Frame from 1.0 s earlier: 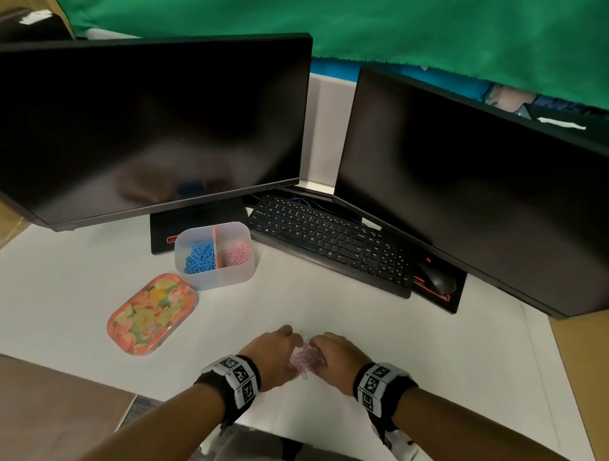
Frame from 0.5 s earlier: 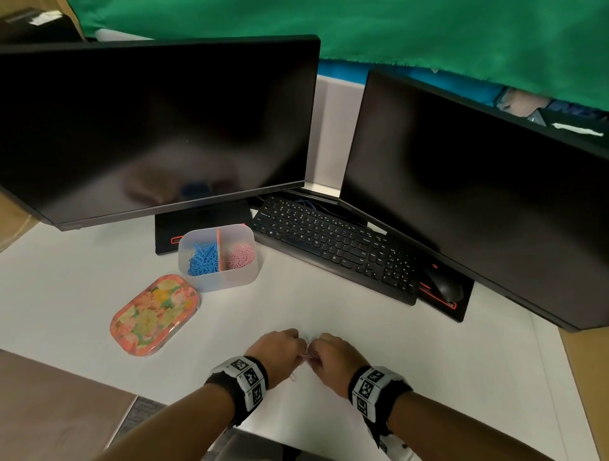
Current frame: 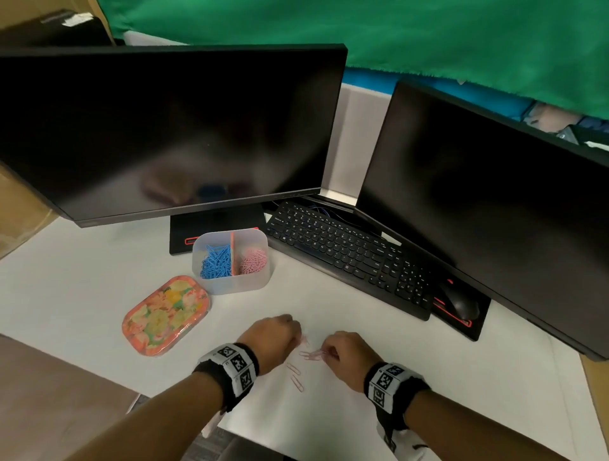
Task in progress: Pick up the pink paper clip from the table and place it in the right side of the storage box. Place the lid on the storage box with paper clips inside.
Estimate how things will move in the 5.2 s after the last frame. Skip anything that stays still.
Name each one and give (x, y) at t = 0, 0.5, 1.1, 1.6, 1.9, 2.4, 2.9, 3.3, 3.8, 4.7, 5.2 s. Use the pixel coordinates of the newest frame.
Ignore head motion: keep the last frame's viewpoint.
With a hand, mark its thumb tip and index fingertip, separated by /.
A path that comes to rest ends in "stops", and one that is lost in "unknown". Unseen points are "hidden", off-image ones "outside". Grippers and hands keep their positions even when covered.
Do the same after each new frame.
colorful floral lid: (167, 315) (167, 315) (167, 315) (167, 315) (167, 315) (167, 315) (167, 315) (167, 315) (167, 315) (167, 315) (187, 303)
bunch of pink paper clips: (303, 339) (254, 258) hidden hidden hidden hidden hidden hidden hidden hidden hidden
small bunch of pink paper clips: (303, 366) (303, 366) (303, 366) (303, 366) (309, 374) (310, 372) (312, 370) (328, 375) (327, 369) (254, 250) hidden
left hand: (298, 336)/(296, 337) (249, 245)/(246, 247) (257, 317)/(260, 317) (287, 352)/(305, 330) (290, 368)/(304, 350) (304, 368)/(305, 362) (295, 355)/(293, 359) (305, 363)/(308, 362) (306, 362)/(312, 352) (225, 245)/(223, 238) (187, 337)/(166, 280)
right hand: (323, 350)/(325, 352) (279, 280)/(279, 286) (269, 246)/(263, 248) (320, 361)/(300, 344) (328, 365)/(321, 345) (317, 376)/(321, 373) (325, 367)/(325, 367) (337, 377)/(336, 378) (331, 368)/(333, 370) (261, 254)/(253, 252) (263, 257)/(265, 241)

